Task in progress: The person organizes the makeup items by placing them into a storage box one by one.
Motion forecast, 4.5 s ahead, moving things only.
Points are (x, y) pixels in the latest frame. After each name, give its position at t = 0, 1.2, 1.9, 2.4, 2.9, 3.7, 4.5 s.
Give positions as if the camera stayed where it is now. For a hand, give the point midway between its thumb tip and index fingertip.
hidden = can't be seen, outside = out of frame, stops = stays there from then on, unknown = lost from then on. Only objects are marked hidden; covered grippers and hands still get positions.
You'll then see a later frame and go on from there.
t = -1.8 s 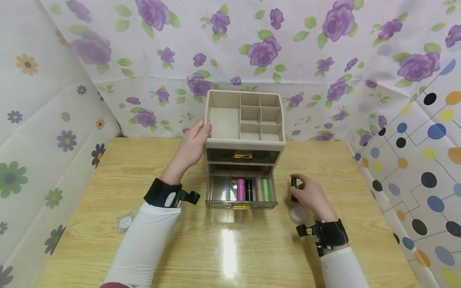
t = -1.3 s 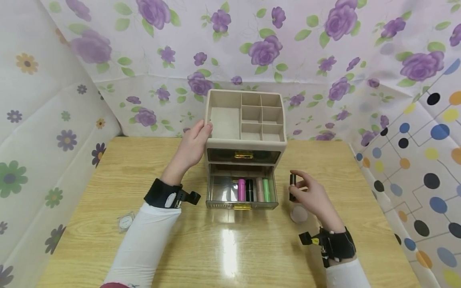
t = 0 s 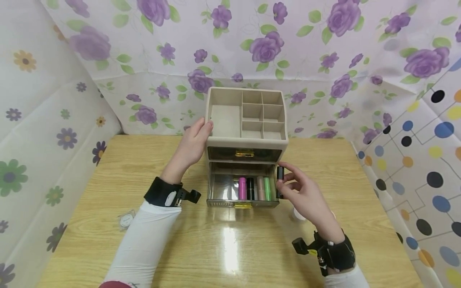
black lipstick tube: (280, 182) (234, 181) (233, 183) (234, 182) (235, 187) stops
right hand: (272, 172) (227, 178) (229, 186) (226, 179) (250, 189) (251, 217) (240, 204)

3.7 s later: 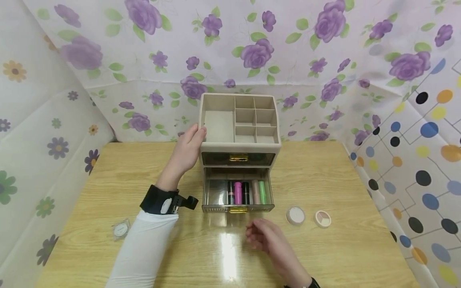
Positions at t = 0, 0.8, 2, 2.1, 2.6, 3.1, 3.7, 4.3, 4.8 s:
clear gold-handled drawer of lipsticks: (238, 197) (236, 193) (236, 179) (237, 178) (237, 175) stops
right hand: (246, 221) (235, 209) (235, 187) (236, 185) (237, 181) (236, 177) (232, 178) (230, 185) (231, 187)

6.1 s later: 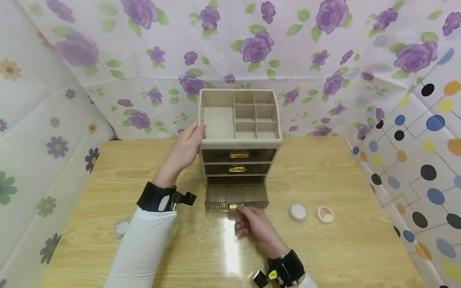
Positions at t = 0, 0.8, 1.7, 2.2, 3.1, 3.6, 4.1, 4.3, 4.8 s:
right hand: (233, 210) (231, 216) (235, 218) (235, 220) (282, 209) (311, 207) stops

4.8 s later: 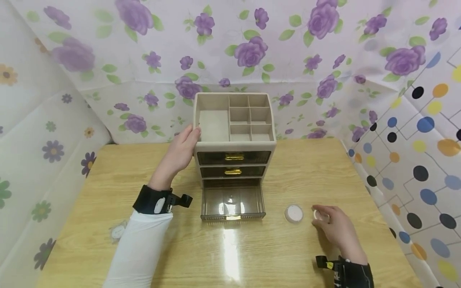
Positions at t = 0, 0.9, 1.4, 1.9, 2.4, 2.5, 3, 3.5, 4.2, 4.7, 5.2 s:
small round eyeshadow palette: (321, 215) (321, 214) (319, 211) (297, 197) (259, 199) (252, 200) (245, 204) (246, 207) stops
right hand: (308, 211) (309, 210) (310, 205) (289, 191) (252, 195) (247, 197) (237, 200) (241, 203) (246, 205) (243, 205) (239, 203)

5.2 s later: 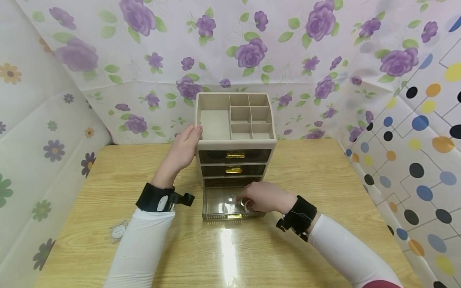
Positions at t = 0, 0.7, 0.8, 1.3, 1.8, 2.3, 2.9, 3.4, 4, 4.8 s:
right hand: (240, 201) (239, 194) (240, 194) (252, 193) (278, 196) (284, 210) stops

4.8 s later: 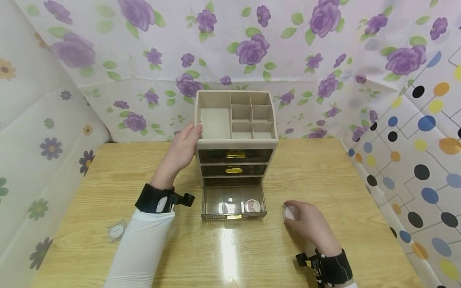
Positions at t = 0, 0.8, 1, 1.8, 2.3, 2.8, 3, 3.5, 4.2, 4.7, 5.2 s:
round white powder compact: (291, 213) (288, 207) (283, 203) (263, 198) (247, 195) (237, 201) (235, 203) (234, 205) stops
right hand: (281, 211) (275, 203) (272, 199) (252, 195) (237, 194) (227, 201) (226, 203) (227, 206) (226, 204) (237, 181) (280, 132)

